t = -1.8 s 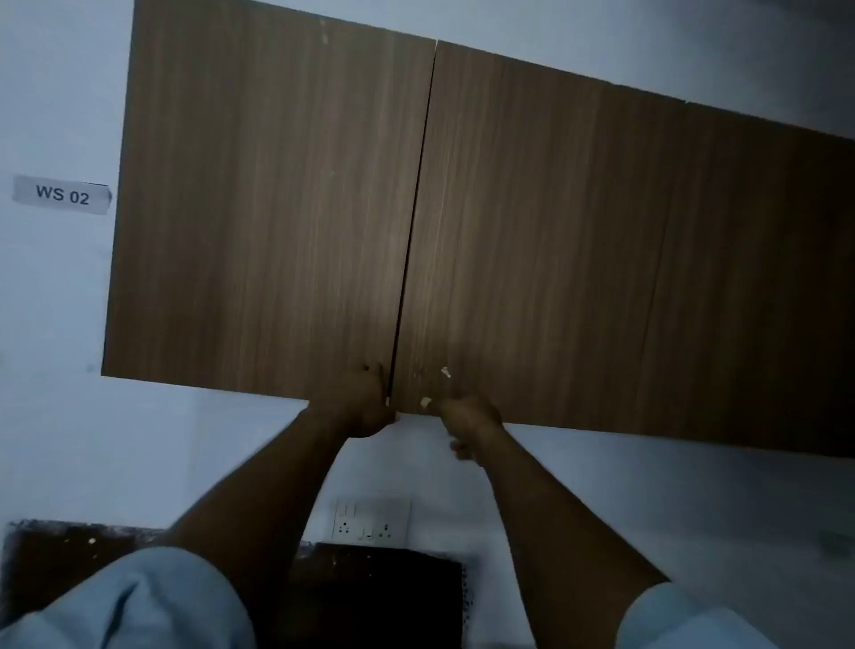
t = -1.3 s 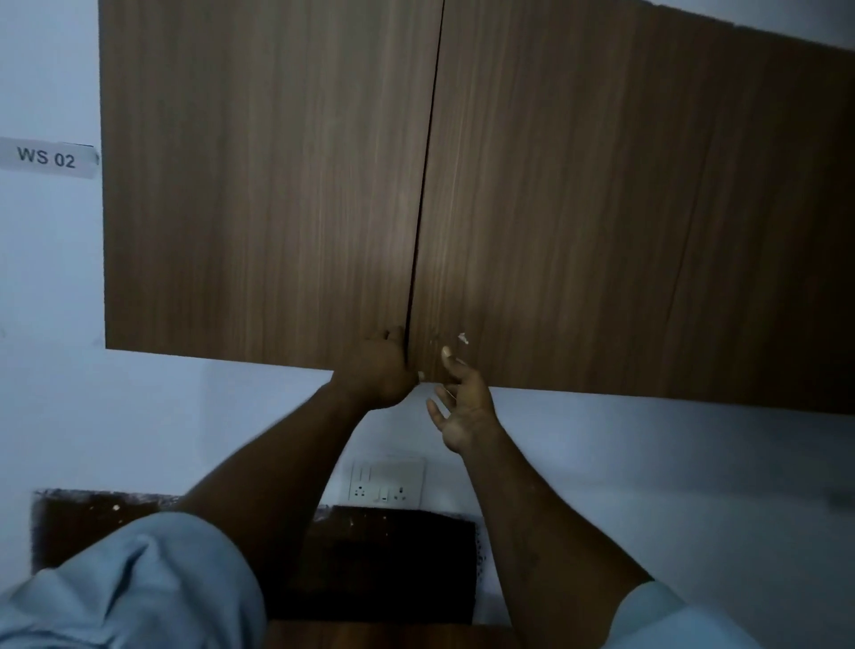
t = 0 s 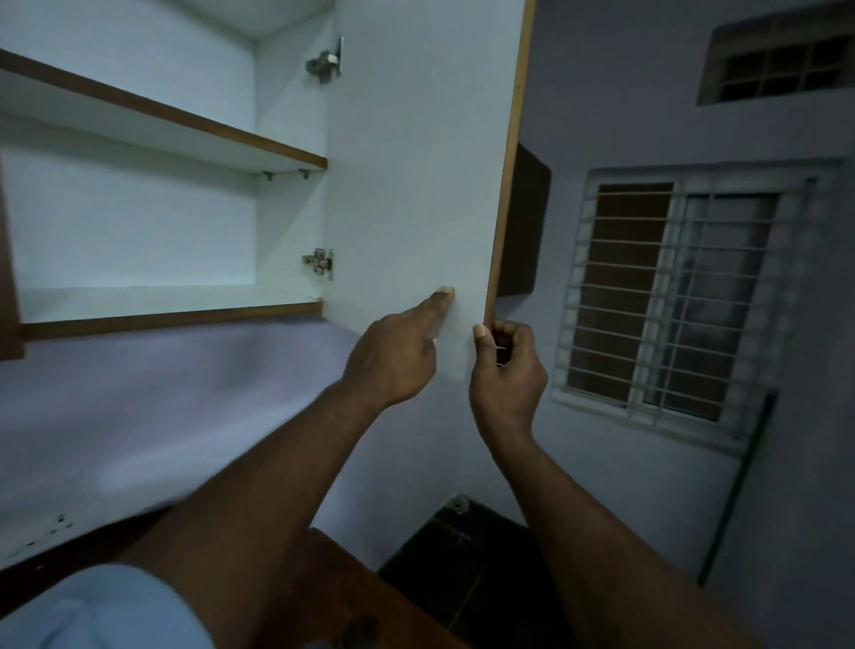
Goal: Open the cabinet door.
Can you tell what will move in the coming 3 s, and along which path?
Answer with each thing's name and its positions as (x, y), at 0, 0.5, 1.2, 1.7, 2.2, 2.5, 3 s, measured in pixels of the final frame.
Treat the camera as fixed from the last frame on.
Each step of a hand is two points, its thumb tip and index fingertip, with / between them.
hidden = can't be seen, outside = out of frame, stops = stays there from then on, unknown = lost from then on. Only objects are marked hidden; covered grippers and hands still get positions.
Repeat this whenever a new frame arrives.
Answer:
right wooden cabinet door: (421, 161) (475, 188) (398, 251) stops
left wooden cabinet door: (8, 281) (8, 281) (8, 281) outside outside hidden hidden
left hand: (433, 336)/(445, 281) (501, 360)/(506, 301) (295, 331)/(291, 320) (105, 315)/(76, 279) (93, 330)/(37, 301) outside unknown
right hand: (483, 327)/(488, 326) (537, 333)/(538, 315) (384, 334)/(384, 326) (145, 353)/(152, 338) (10, 380)/(15, 363) outside unknown

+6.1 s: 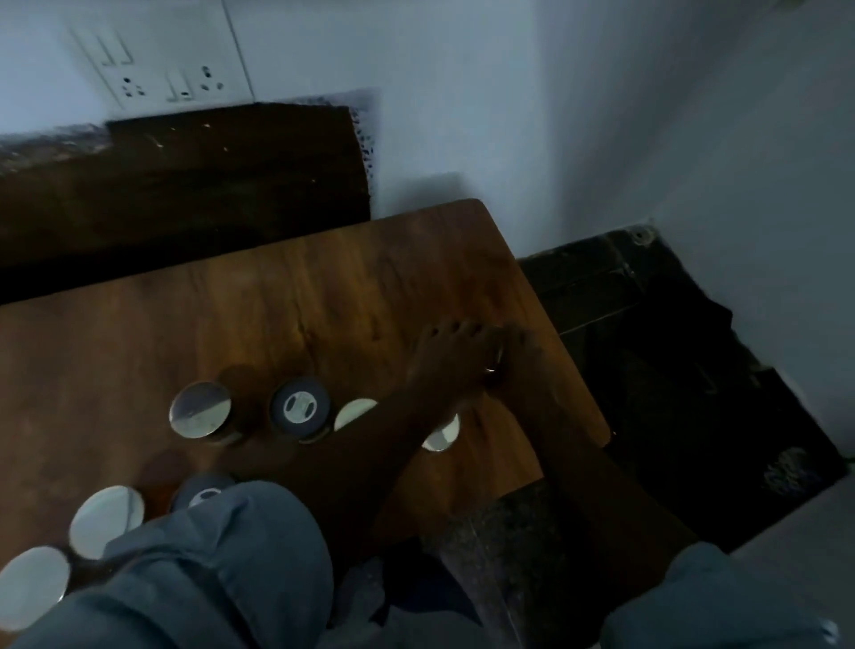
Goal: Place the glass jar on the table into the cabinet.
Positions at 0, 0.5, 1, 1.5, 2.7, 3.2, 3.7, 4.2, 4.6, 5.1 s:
steel-lidded jar of green spice: hidden (544, 286) hidden outside hidden hidden hidden hidden hidden hidden
steel-lidded jar of brown sticks: (441, 431) (441, 431) hidden hidden hidden hidden (445, 420) outside hidden outside

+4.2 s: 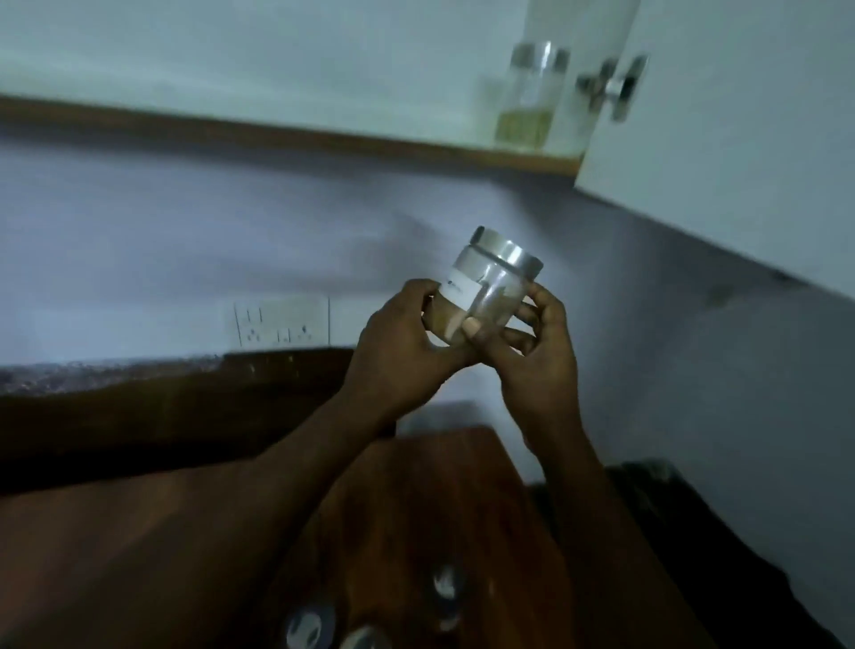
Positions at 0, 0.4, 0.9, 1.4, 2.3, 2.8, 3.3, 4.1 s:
steel-lidded jar of brown sticks: (481, 285) outside (464, 28) (474, 32) hidden hidden hidden (480, 63)
grey-lidded jar of tan powder: (446, 593) hidden hidden hidden hidden hidden (446, 438) (402, 21)
left hand: (493, 345)/(456, 295) outside (475, 39)/(455, 39) (478, 27)/(441, 53) (406, 487)/(409, 460) unknown
right hand: (473, 320)/(521, 280) outside (477, 42)/(498, 33) (486, 41)/(513, 35) (393, 493)/(399, 482) unknown

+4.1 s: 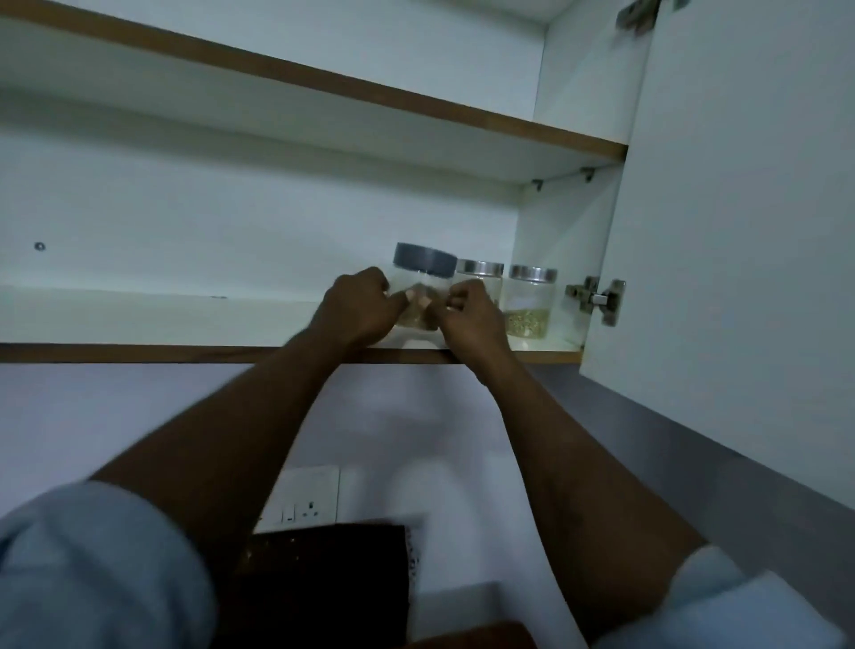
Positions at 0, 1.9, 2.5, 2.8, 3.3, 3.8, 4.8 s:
steel-lidded jar of dark spice: outside outside outside outside (357, 403) (339, 283) (351, 273)
left hand: (411, 293)/(386, 296) outside outside outside (395, 461)/(348, 388) (346, 311)/(320, 286) (307, 304)/(325, 299)
right hand: (427, 303)/(448, 296) outside outside outside (381, 413)/(404, 373) (339, 287)/(372, 265) (351, 325)/(355, 316)

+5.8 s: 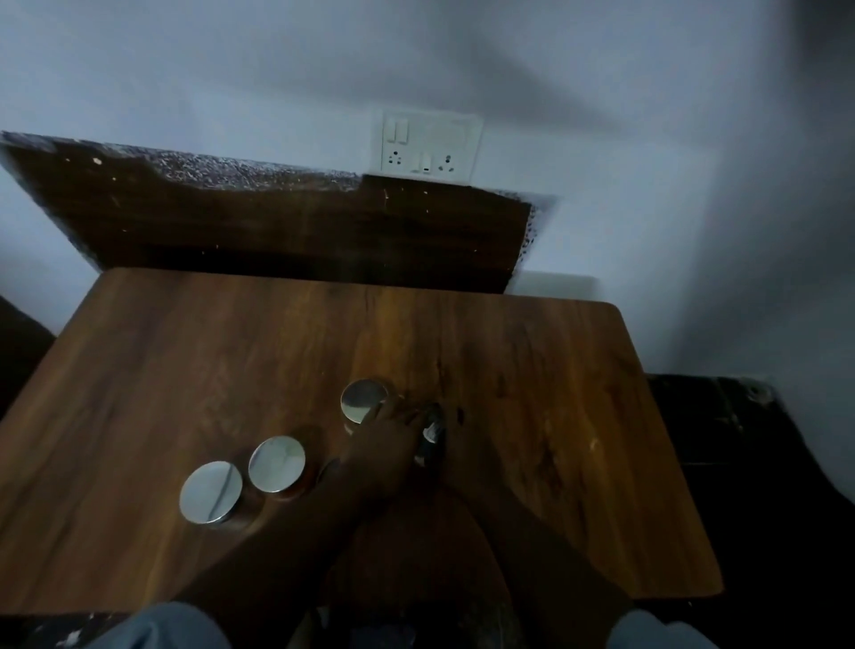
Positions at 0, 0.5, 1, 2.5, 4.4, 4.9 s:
grey-lidded jar of dark seeds with spoon: (427, 436) (508, 275) hidden outside hidden hidden
grey-lidded jar of brown powder with spoon: (340, 506) (340, 506) (340, 506) (340, 506) (340, 506) (352, 466)
left hand: (426, 450)/(432, 406) (500, 340)/(473, 253) outside outside (361, 464)/(367, 412) (374, 482)/(376, 425)
right hand: (425, 435)/(442, 397) (502, 292)/(546, 238) outside outside (356, 439)/(354, 421) (370, 482)/(371, 423)

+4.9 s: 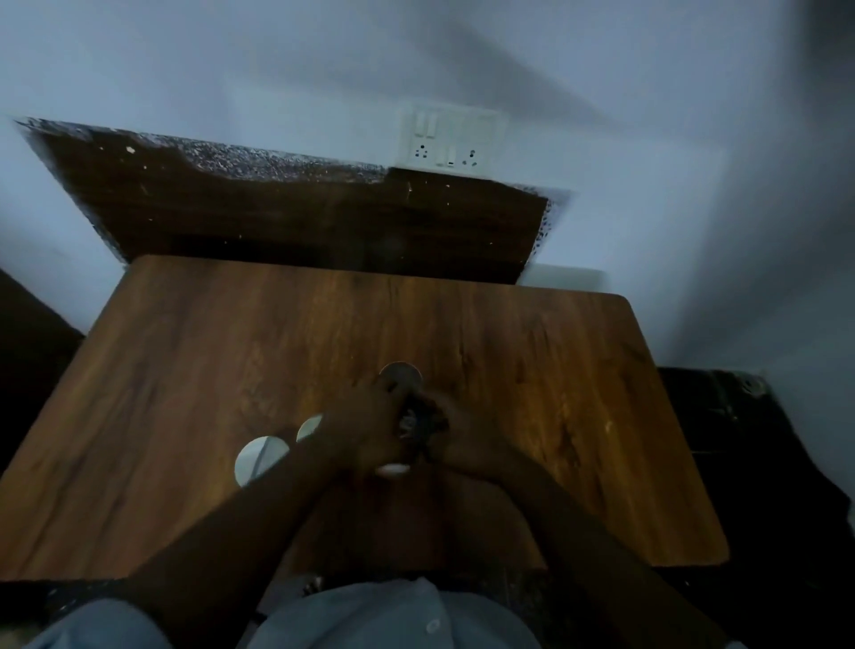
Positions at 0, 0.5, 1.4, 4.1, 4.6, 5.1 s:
grey-lidded jar of brown powder with spoon: (409, 431) (490, 113) outside outside stops
steel-lidded jar of dried leaves: (399, 377) (399, 377) hidden outside hidden outside
left hand: (423, 448)/(418, 398) (515, 137)/(446, 76) outside (378, 82)/outside outside outside
right hand: (419, 447)/(416, 394) (465, 155)/(510, 116) outside (372, 103)/outside outside outside

